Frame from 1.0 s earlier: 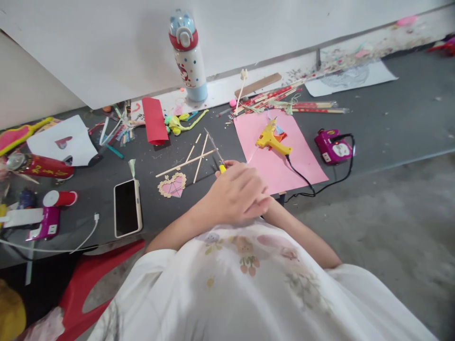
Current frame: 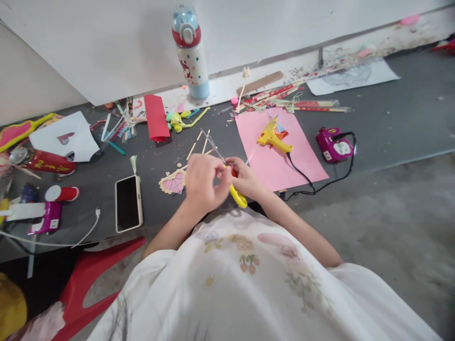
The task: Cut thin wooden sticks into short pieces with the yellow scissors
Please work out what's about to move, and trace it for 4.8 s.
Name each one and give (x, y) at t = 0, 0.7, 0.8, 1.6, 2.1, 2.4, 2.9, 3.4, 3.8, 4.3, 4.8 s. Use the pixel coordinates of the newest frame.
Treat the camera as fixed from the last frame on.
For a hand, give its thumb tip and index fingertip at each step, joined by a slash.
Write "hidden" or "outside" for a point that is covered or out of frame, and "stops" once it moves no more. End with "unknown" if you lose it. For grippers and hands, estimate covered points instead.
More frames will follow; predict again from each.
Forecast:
yellow and red handled scissors: (227, 168) (237, 162) (238, 160) (233, 154) (233, 153) (232, 157) (232, 159) (237, 159) (230, 168) stops
long thin wooden stick: (181, 170) (218, 150) (219, 149) (207, 143) (216, 164) (214, 158) (218, 156) (191, 148) (206, 154) (207, 158) (205, 158)
left hand: (227, 169)/(225, 172) (217, 153)/(217, 155) (218, 152)/(218, 156) (210, 146)/(214, 153) (227, 171)/(216, 158) (221, 161)/(217, 149) (223, 158)/(221, 148) (196, 151)/(196, 150) (206, 153)/(210, 160) (210, 157)/(213, 165) (208, 158)/(207, 169)
right hand: (220, 176)/(224, 165) (230, 168)/(233, 163) (232, 166)/(235, 164) (230, 166)/(236, 147) (230, 164)/(237, 144) (229, 166)/(236, 146) (230, 169)/(236, 150) (233, 167)/(241, 152) (224, 177)/(229, 163) (221, 178)/(226, 164) (222, 179)/(226, 164)

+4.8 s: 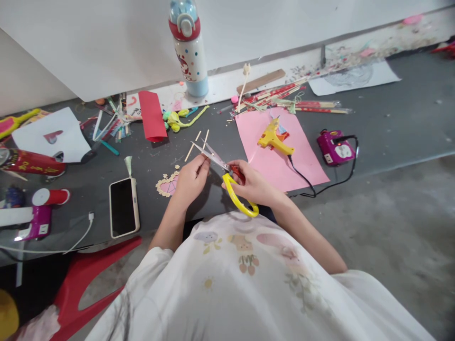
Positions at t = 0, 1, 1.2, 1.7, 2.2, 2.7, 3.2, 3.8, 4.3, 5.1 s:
yellow and red handled scissors: (229, 173) (230, 173) (230, 172) (230, 172) (237, 173) (235, 173) (235, 173) (234, 173) (230, 174) (222, 162)
long thin wooden stick: (205, 162) (205, 163) (205, 162) (206, 162) (210, 156) (208, 156) (209, 156) (207, 158) (204, 156) (190, 153)
left hand: (208, 162)/(207, 173) (209, 162)/(208, 171) (209, 161)/(210, 170) (210, 163)/(212, 168) (211, 158)/(215, 160) (211, 155)/(215, 159) (211, 157)/(215, 160) (211, 158)/(211, 167) (209, 157)/(211, 163) (263, 184)/(258, 186)
right hand: (223, 185)/(226, 168) (223, 187)/(229, 166) (223, 187)/(229, 165) (225, 186)/(230, 165) (229, 182)/(233, 167) (227, 189)/(231, 166) (226, 188)/(229, 167) (225, 188)/(229, 169) (225, 184)/(227, 169) (226, 169)/(225, 168)

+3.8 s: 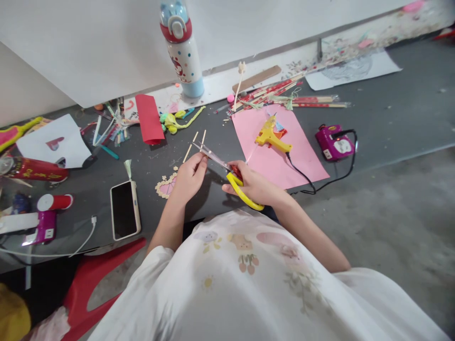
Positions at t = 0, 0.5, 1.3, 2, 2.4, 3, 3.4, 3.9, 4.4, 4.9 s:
yellow and red handled scissors: (231, 172) (227, 174) (218, 162) (217, 166) (229, 168) (237, 170) (237, 172) (235, 170) (227, 163) (219, 157)
long thin wooden stick: (203, 159) (201, 157) (185, 155) (185, 155) (198, 155) (206, 164) (207, 163) (211, 147) (182, 155) (182, 155)
left hand: (207, 159)/(208, 168) (205, 157)/(208, 164) (259, 183)/(254, 185) (261, 190)/(253, 188) (195, 166)/(200, 166) (205, 164)/(211, 165) (208, 165)/(213, 166) (208, 154)/(210, 150) unknown
right hand: (222, 188)/(226, 169) (222, 184)/(224, 169) (223, 169)/(222, 168) (230, 169)/(221, 169) (227, 179)/(226, 160) (235, 185)/(235, 160) (234, 185)/(234, 163) (224, 177)/(229, 163) unknown

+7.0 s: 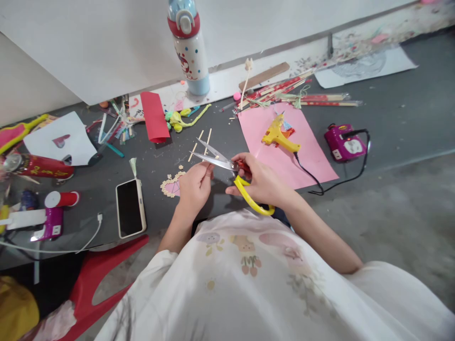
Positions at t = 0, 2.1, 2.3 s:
yellow and red handled scissors: (235, 171) (235, 161) (239, 167)
long thin wooden stick: (208, 166) (191, 158) (215, 150)
left hand: (212, 167)/(212, 180) (235, 167)/(244, 155) (209, 159)/(214, 151)
right hand: (227, 192)/(233, 164) (227, 169)/(230, 158) (228, 175)/(234, 159)

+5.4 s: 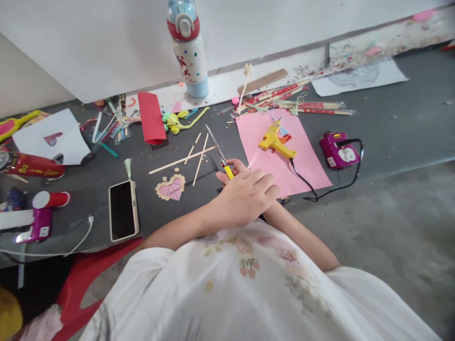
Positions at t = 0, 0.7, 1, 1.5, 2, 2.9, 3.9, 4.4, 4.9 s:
yellow and red handled scissors: (226, 167) (213, 170) (226, 174) (232, 176) (234, 160) (233, 170) (228, 176) (229, 177) (223, 165)
long thin wooden stick: (182, 160) (182, 160) (198, 162) (202, 171) (194, 146) (202, 153) (201, 164) (201, 163) (169, 147)
left hand: (268, 194)/(266, 192) (233, 193)/(241, 187) (196, 172)/(200, 163) (204, 173)/(206, 178) (235, 188)/(231, 197) (208, 165)/(206, 158) (203, 166)/(205, 176) (206, 165)/(206, 177) (258, 195)/(265, 188)

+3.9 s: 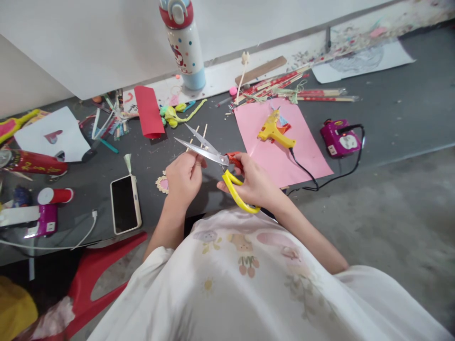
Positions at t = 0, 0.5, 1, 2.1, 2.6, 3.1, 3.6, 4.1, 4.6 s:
yellow and red handled scissors: (226, 166) (227, 167) (221, 155) (223, 153) (218, 154) (241, 158) (287, 138) (283, 138) hidden
long thin wooden stick: (200, 156) (200, 155) (167, 140) stops
left hand: (200, 156)/(203, 166) (204, 155)/(204, 168) (255, 182)/(263, 175) (230, 177)/(241, 170) (231, 176)/(241, 169) (237, 157)/(246, 150) (251, 127)/(250, 128) (253, 126)/(251, 128) (231, 132)/(229, 136)
right hand: (219, 185)/(227, 159) (218, 182)/(228, 164) (231, 162)/(224, 162) (223, 164)/(227, 169) (225, 169)/(228, 171) (234, 161)/(241, 167) (275, 144)/(285, 155) (273, 145)/(279, 155) unknown

